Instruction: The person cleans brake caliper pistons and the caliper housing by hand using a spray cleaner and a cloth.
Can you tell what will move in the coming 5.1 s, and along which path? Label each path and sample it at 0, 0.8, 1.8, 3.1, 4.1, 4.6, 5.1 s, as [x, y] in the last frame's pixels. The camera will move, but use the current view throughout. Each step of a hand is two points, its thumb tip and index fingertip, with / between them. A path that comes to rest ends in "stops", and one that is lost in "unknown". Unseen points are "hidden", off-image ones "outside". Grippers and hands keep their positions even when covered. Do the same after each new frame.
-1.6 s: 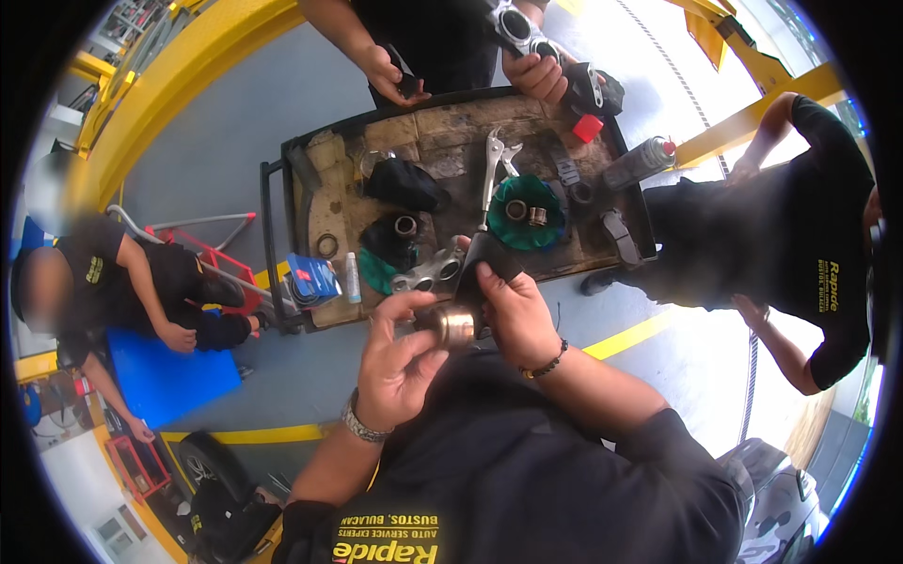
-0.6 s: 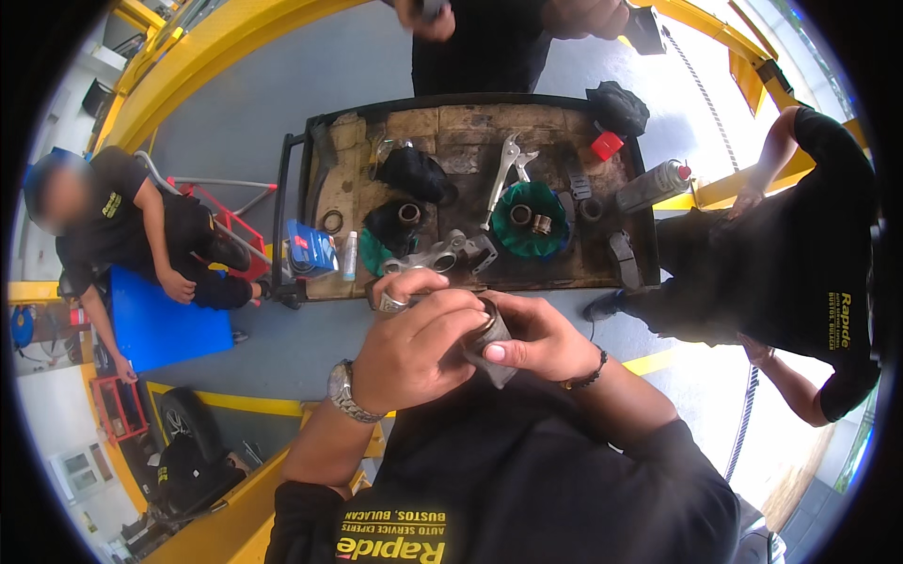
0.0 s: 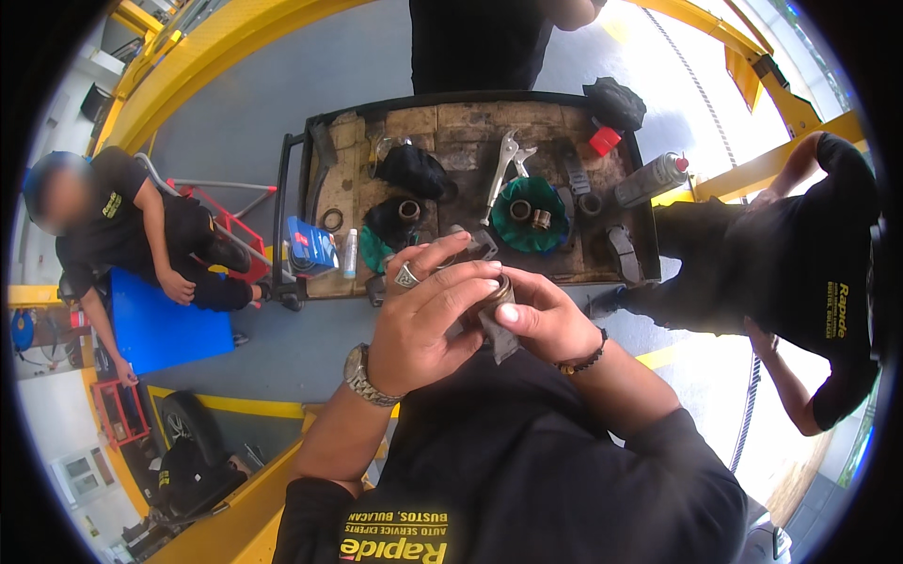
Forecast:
metal brake caliper piston: [490, 295] [491, 263] [509, 277] [535, 302] [633, 356] [643, 346] [575, 273]
dark gray sandpaper piece: [499, 333] [502, 301] [516, 286] [530, 333] [620, 373] [631, 363] [571, 294]
green cloth holding metal pistons: [529, 214] [529, 214] [529, 214] [529, 214] [544, 239] [561, 179] [555, 166]
left hand: [472, 322]/[489, 285] [483, 282]/[491, 249] [488, 288]/[509, 262] [514, 325]/[536, 290] [521, 219]/[545, 210] [543, 168]/[563, 158] [551, 293]/[580, 254]
right hand: [501, 306]/[465, 275] [501, 272]/[464, 255] [495, 293]/[486, 256] [545, 317]/[503, 296] [631, 357]/[622, 344] [644, 351]/[629, 333] [569, 300]/[559, 252]

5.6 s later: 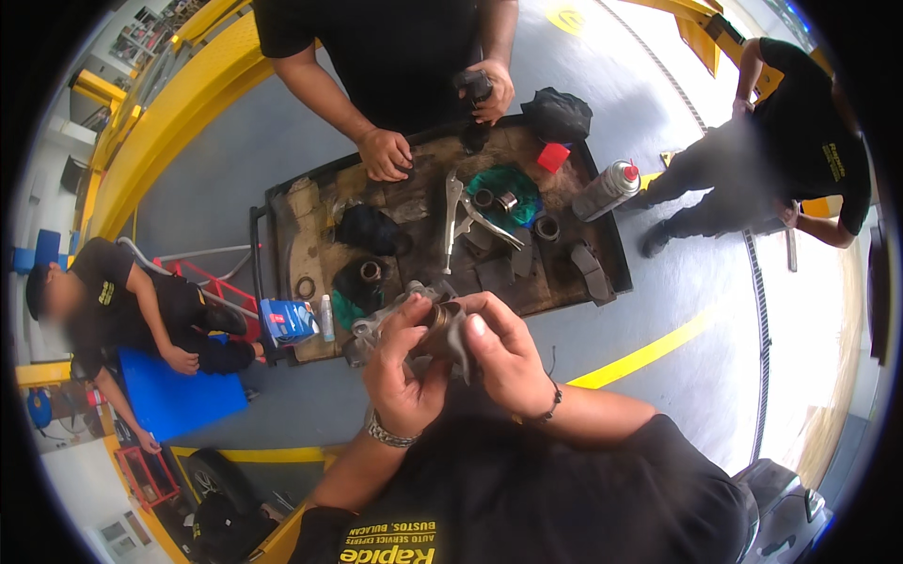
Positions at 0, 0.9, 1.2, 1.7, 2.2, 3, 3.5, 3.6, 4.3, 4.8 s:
metal brake caliper piston: [439, 323] [427, 327] [429, 323] [417, 339] [432, 340] [573, 355] [504, 359] [475, 356] [301, 367] [294, 370]
dark gray sandpaper piece: [460, 343] [437, 337] [436, 335] [430, 354] [439, 353] [559, 378] [487, 362] [459, 362] [315, 395] [306, 375]
left hand: [444, 347]/[420, 323] [418, 338]/[418, 310] [415, 334]/[417, 311] [404, 353]/[408, 330] [415, 350]/[419, 332] [430, 263]/[419, 244] [498, 389]/[519, 354] [462, 392]/[474, 363] [304, 390]/[285, 368] [288, 384]/[277, 370]
right hand: [456, 328]/[449, 310] [415, 340]/[418, 308] [414, 347]/[419, 303] [417, 370]/[395, 321] [412, 366]/[411, 317] [570, 375]/[553, 346] [505, 372]/[489, 341] [461, 377]/[449, 344] [303, 378]/[302, 355] [284, 384]/[299, 350]

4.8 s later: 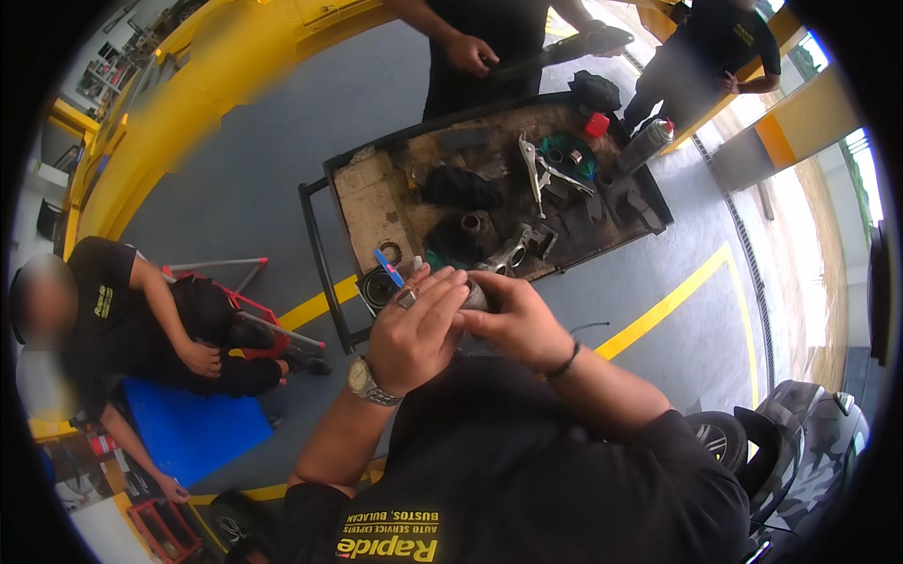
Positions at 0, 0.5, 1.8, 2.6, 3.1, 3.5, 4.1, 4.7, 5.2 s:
metal brake caliper piston: [471, 296] [488, 294] [537, 263] [563, 253] [585, 266] [557, 249] [606, 265] [609, 265] [542, 217]
dark gray sandpaper piece: [478, 303] [476, 320] [531, 281] [567, 272] [581, 285] [559, 275] [622, 294] [618, 283] [544, 245]
left hand: [462, 317]/[468, 290] [478, 310]/[486, 284] [529, 266]/[552, 247] [566, 254]/[575, 237] [577, 269]/[607, 247] [551, 259]/[578, 225] [605, 270]/[632, 254] [607, 264]/[630, 245] [532, 225]/[554, 197]
right hand: [458, 317]/[456, 283] [474, 312]/[464, 288] [531, 275]/[527, 250] [842, 242]/[845, 244] [598, 249]/[569, 235] [579, 251]/[545, 230] [644, 250]/[641, 218] [681, 252]/[662, 238] [563, 217]/[532, 213]

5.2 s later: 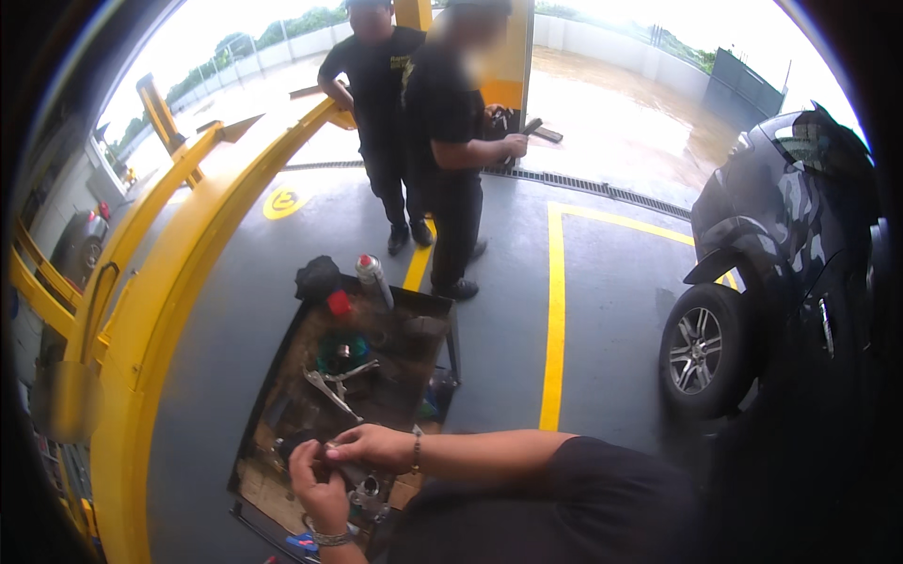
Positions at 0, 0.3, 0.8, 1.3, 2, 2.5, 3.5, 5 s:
metal brake caliper piston: [326, 458] [329, 465] [334, 446] [345, 453] [365, 422] [367, 396] [364, 385] [359, 434]
dark gray sandpaper piece: [346, 471] [338, 478] [363, 464] [359, 467] [368, 438] [366, 411] [367, 397] [369, 435]
left hand: [330, 465]/[317, 444] [335, 481]/[317, 459] [337, 462]/[317, 441] [341, 465]/[330, 442] [363, 425]/[361, 407] [370, 401]/[361, 381] [364, 392]/[362, 376] [364, 446]/[347, 425]
right hand: [330, 453]/[326, 454] [332, 468]/[328, 467] [340, 437]/[331, 441] [343, 442]/[334, 453] [366, 422]/[348, 423] [369, 391]/[358, 399] [361, 391]/[362, 386] [365, 449]/[349, 441]

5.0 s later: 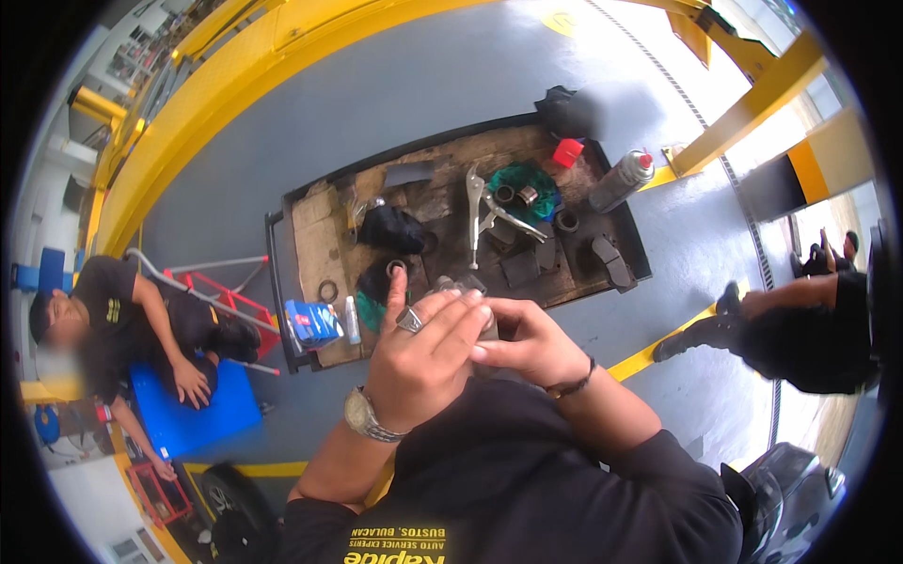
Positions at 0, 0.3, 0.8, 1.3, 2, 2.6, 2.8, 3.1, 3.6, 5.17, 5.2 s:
metal brake caliper piston: [480, 323] [440, 342] [366, 332] [522, 259] [546, 240] [554, 257] [547, 267] [547, 284] [533, 261] [560, 243] [558, 245]
dark gray sandpaper piece: [487, 336] [462, 380] [375, 377] [536, 292] [552, 279] [563, 297] [566, 303] [571, 312] [550, 301] [556, 276] [551, 281]
left hand: [469, 336]/[482, 308] [441, 360]/[441, 322] [377, 354]/[368, 310] [509, 274]/[534, 232] [532, 252]/[562, 211] [534, 267]/[557, 240] [529, 274]/[553, 252] [546, 294]/[556, 262] [547, 290]/[545, 243] [536, 264]/[572, 228] [534, 263]/[570, 228]
right hand: [469, 349]/[458, 311] [440, 356]/[404, 342] [384, 358]/[353, 333] [538, 270]/[495, 248] [543, 250]/[514, 233] [550, 275]/[523, 258] [530, 287]/[519, 260] [577, 280]/[533, 270] [575, 273]/[517, 271] [567, 261]/[527, 236] [559, 262]/[525, 237]

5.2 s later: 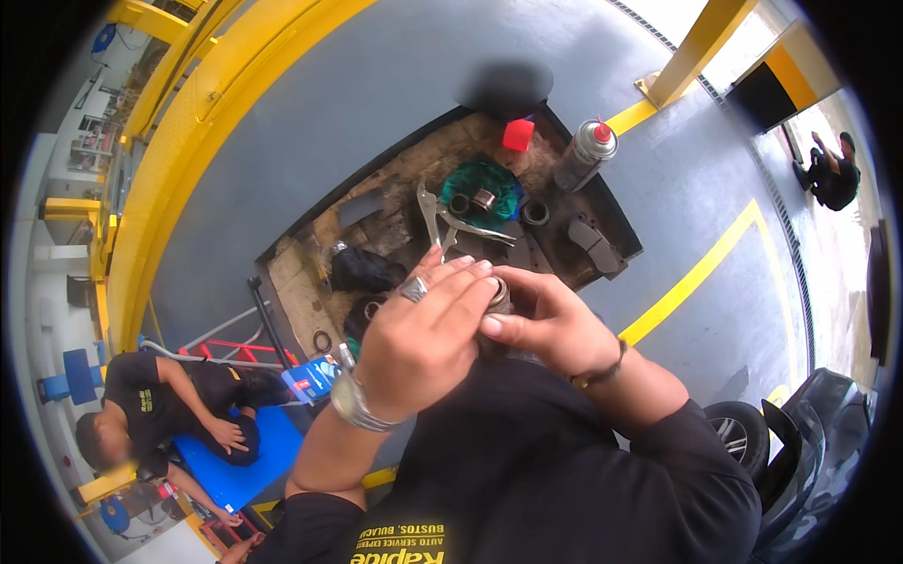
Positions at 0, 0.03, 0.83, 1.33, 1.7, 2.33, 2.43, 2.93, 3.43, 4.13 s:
metal brake caliper piston: [492, 296] [492, 296] [492, 310] [478, 307] [484, 318] [420, 344] [425, 356] [393, 359] [385, 350] [360, 378]
dark gray sandpaper piece: [492, 336] [491, 339] [507, 343] [482, 337] [497, 346] [439, 358] [442, 371] [412, 378] [421, 366] [434, 347]
left hand: [472, 321]/[498, 282] [470, 320]/[497, 281] [470, 312]/[487, 277] [464, 318]/[478, 289] [475, 331]/[478, 304] [431, 356]/[406, 331] [432, 366]/[407, 339] [395, 367]/[378, 351] [388, 364]/[378, 338] [377, 373]/[339, 349]
right hand: [496, 325]/[459, 290] [489, 324]/[459, 287] [497, 317]/[453, 289] [477, 321]/[455, 297] [484, 331]/[462, 303] [428, 344]/[414, 339] [417, 356]/[409, 355] [391, 377]/[381, 349] [382, 373]/[376, 342] [434, 327]/[413, 335]

